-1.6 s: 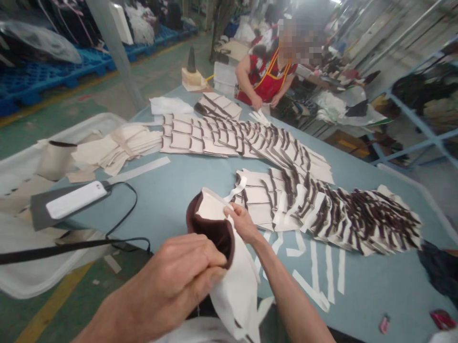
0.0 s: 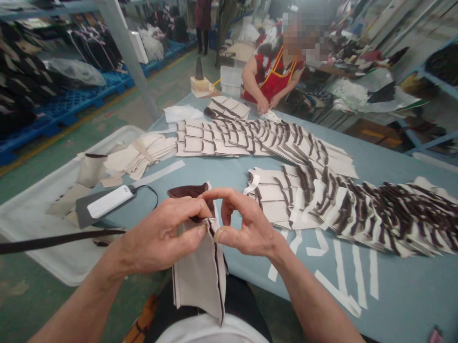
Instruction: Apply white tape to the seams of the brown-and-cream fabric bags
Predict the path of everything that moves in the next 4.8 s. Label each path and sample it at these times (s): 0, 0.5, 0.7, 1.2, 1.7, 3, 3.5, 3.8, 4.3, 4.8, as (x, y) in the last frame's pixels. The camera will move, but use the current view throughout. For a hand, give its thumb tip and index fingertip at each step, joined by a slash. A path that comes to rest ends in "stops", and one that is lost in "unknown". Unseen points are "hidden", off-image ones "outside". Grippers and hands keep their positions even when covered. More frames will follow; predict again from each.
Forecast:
brown-and-cream fabric bag: (200, 259) (199, 277) (196, 281) (196, 286) (201, 286) (204, 328) outside outside outside (228, 336)
left hand: (202, 223)/(202, 234) (204, 234)/(200, 244) (207, 237)/(200, 246) (207, 248)/(197, 250) (205, 245)/(200, 257) (190, 268)/(204, 283) (204, 283)/(226, 292) (218, 289)/(220, 293) (215, 289)/(215, 281) (226, 263)/(212, 275)
right hand: (206, 242)/(200, 202) (202, 254)/(221, 236) (205, 246)/(223, 239) (203, 244)/(223, 246) (208, 244)/(220, 251) (216, 279)/(222, 280) (231, 294)/(236, 294) (241, 294)/(240, 303) (226, 306)/(232, 292) (236, 265)/(236, 276)

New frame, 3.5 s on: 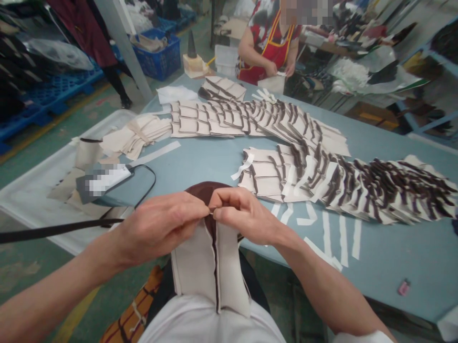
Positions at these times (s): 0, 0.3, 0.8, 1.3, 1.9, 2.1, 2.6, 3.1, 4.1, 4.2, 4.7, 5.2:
brown-and-cream fabric bag: (209, 253) (213, 253) (211, 259) (210, 241) (218, 259) (217, 262) (226, 234) (234, 212) (217, 224) (217, 224) (216, 232) (214, 229)
left hand: (193, 216)/(211, 219) (204, 213)/(207, 222) (200, 210)/(203, 217) (207, 184)/(199, 206) (212, 216)/(186, 240) (187, 208)/(164, 238) (154, 169)/(157, 200) (210, 183)/(209, 183) (206, 186)/(206, 199) (207, 187)/(205, 200) (208, 192)/(201, 204) (203, 186)/(204, 202)
right hand: (215, 218)/(220, 220) (224, 221)/(222, 226) (208, 217)/(214, 213) (219, 198)/(220, 206) (204, 247)/(222, 225) (189, 237)/(217, 210) (228, 185)/(243, 184) (205, 187)/(226, 185) (200, 205)/(223, 189) (198, 203)/(223, 190) (198, 200)/(217, 197) (209, 191)/(214, 192)

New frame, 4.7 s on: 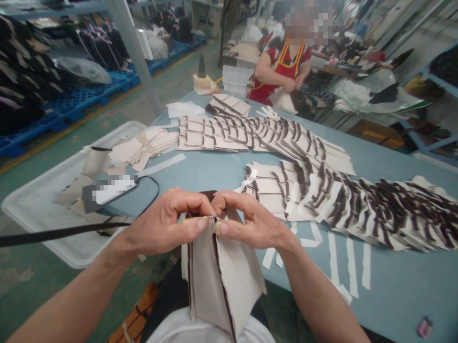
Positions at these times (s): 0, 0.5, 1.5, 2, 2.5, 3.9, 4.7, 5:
brown-and-cream fabric bag: (220, 267) (217, 262) (217, 235) (210, 236) (207, 240) (204, 231) (201, 228) (200, 229)
left hand: (213, 221)/(205, 233) (208, 215)/(209, 230) (209, 215)/(213, 225) (200, 209)/(202, 219) (196, 218)/(199, 223) (198, 220)/(204, 226) (195, 219)/(201, 228) (191, 217)/(194, 229)
right hand: (204, 234)/(222, 224) (214, 219)/(218, 219) (220, 212)/(222, 216) (213, 208)/(215, 211) (206, 211)/(211, 216) (202, 225)/(210, 227) (199, 223)/(207, 227) (196, 223)/(206, 226)

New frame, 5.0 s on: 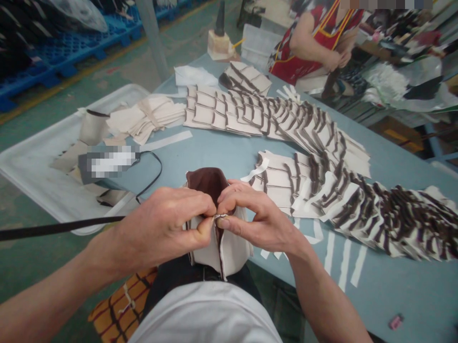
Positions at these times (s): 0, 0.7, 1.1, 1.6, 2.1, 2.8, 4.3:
brown-and-cream fabric bag: (216, 231) (215, 243) (216, 243) (220, 251) (218, 253) (234, 257) (224, 246)
left hand: (204, 214)/(208, 228) (218, 226)/(200, 229) (207, 220)/(198, 225) (203, 222)/(201, 233) (203, 223)/(204, 229) (205, 212)/(210, 226) (218, 218)/(210, 222)
right hand: (213, 225)/(223, 228) (217, 221)/(220, 230) (219, 224)/(216, 226) (220, 222)/(221, 226) (218, 225)/(216, 226) (227, 220)/(230, 226) (229, 220)/(224, 227)

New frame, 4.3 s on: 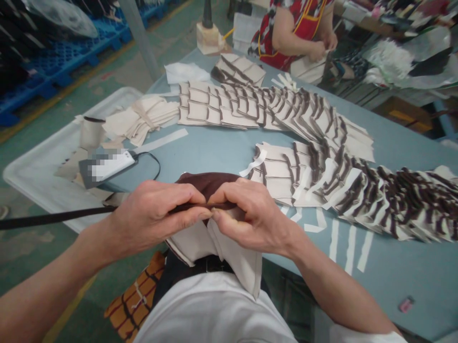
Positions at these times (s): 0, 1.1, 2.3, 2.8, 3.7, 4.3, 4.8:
brown-and-cream fabric bag: (214, 235) (211, 278) (235, 244) (234, 245) (213, 221) (210, 215) (208, 213)
left hand: (207, 209)/(201, 214) (196, 232)/(177, 242) (211, 218)/(204, 213) (216, 216)/(210, 215) (211, 212)/(216, 220) (208, 196)/(205, 205) (205, 194)/(197, 205)
right hand: (218, 210)/(214, 217) (169, 256)/(220, 224) (230, 212)/(242, 222) (204, 206)/(230, 207) (216, 212)/(231, 211) (209, 200)/(224, 202) (204, 195)/(216, 199)

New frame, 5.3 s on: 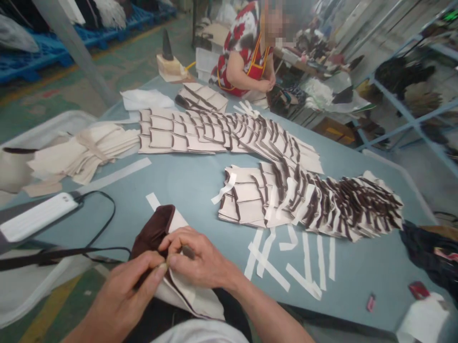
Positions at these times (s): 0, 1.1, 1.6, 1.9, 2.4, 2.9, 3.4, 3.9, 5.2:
brown-and-cream fabric bag: (174, 262) hidden hidden hidden (190, 246) (192, 301) outside outside outside
white tape strip: hidden (223, 188) (221, 192) (223, 187) (219, 208) (195, 264) (193, 293) (200, 277) (181, 301)
right hand: (161, 261)/(171, 263) (234, 178)/(239, 177) (228, 177)/(232, 176) (227, 173)/(228, 176) (219, 212)/(221, 209) (197, 270)/(199, 263) (188, 310)/(195, 289) (198, 290)/(199, 289) (182, 301)/(173, 303)

